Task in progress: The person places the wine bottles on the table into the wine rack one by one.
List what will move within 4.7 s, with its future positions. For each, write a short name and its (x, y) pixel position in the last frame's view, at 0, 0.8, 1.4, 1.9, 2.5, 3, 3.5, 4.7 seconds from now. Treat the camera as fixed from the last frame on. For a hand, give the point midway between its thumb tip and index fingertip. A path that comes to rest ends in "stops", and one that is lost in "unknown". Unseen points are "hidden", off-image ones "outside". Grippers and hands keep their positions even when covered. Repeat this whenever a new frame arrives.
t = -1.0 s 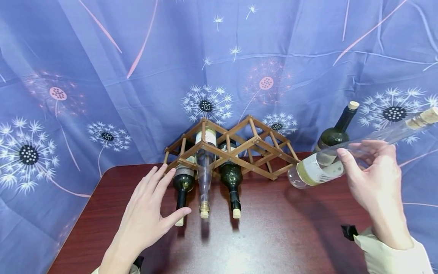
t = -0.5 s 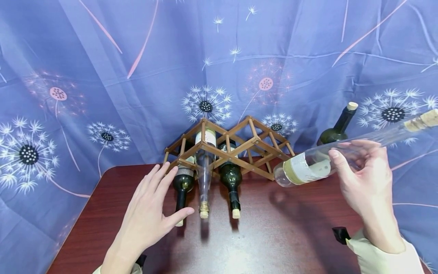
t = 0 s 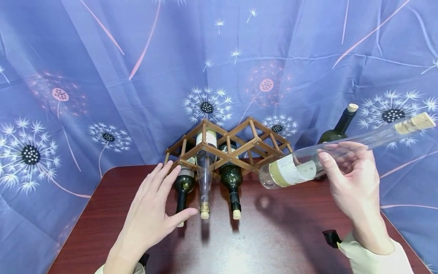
clear glass wine bottle with white and yellow label: (328, 158) (309, 157) (286, 161) (273, 161) (258, 166) (251, 171) (248, 172) (240, 170)
left hand: (190, 188) (200, 187) (207, 189) (214, 186) (215, 183) (215, 182) (213, 182) (202, 178)
right hand: (331, 147) (317, 148) (297, 150) (289, 148) (277, 154) (269, 158) (267, 158) (261, 163)

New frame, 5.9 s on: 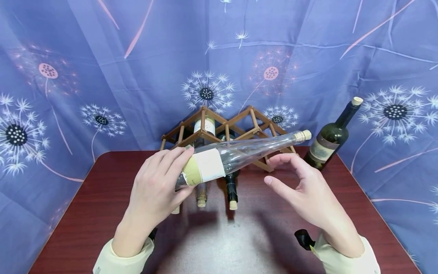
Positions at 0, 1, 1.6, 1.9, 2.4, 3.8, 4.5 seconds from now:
clear glass wine bottle with white and yellow label: (234, 158) (238, 167) (240, 171) (241, 171) (240, 172) (242, 174) (249, 173)
left hand: (194, 165) (197, 171) (200, 174) (201, 175) (201, 177) (200, 179) (199, 176)
right hand: (270, 171) (267, 162) (262, 166) (258, 166) (258, 168) (262, 170) (270, 173)

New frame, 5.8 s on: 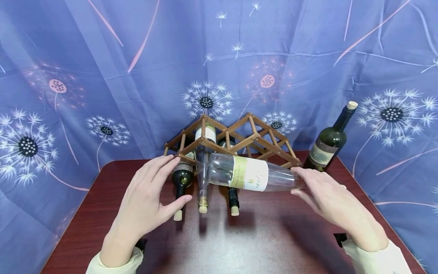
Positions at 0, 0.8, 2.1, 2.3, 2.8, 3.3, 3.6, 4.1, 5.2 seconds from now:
clear glass wine bottle with white and yellow label: (274, 177) (283, 180) (292, 179) (293, 178) (295, 177) (296, 177) (296, 176) (296, 176) (287, 185)
left hand: (187, 177) (178, 179) (170, 184) (169, 185) stops
right hand: (294, 182) (302, 185) (312, 189) (313, 188) (316, 189) (318, 190) (317, 190) (316, 190) (304, 204)

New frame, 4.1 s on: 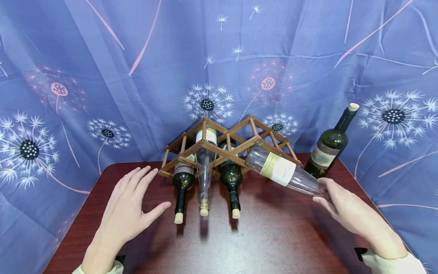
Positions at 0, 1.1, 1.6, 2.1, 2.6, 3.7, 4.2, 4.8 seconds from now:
clear glass wine bottle with white and yellow label: (297, 178) (289, 187) (286, 188) (283, 187) (281, 186) (272, 182) (269, 179) (266, 177)
right hand: (318, 192) (306, 207) (303, 209) (298, 207) (295, 207) (284, 200) (280, 196) (275, 192)

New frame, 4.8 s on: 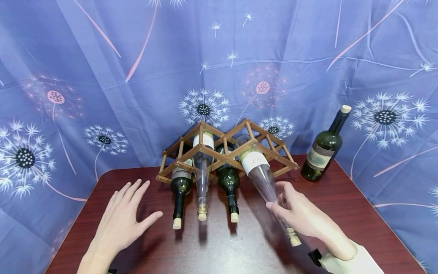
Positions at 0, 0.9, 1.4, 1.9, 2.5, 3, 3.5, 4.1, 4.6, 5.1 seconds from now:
clear glass wine bottle with white and yellow label: (263, 179) (259, 177) (258, 176) (258, 174) (256, 171) (255, 168) (255, 167) (254, 164) stops
right hand: (272, 194) (268, 192) (267, 190) (265, 187) (263, 184) (262, 181) (261, 178) (260, 176) (259, 173) (259, 172)

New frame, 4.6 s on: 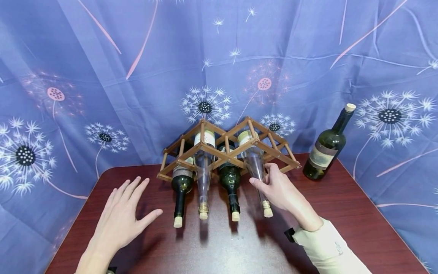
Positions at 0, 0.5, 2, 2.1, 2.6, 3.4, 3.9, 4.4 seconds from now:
right hand: (261, 172) (261, 171) (262, 169) (264, 168) (276, 162) (303, 157) (319, 154) (331, 154)

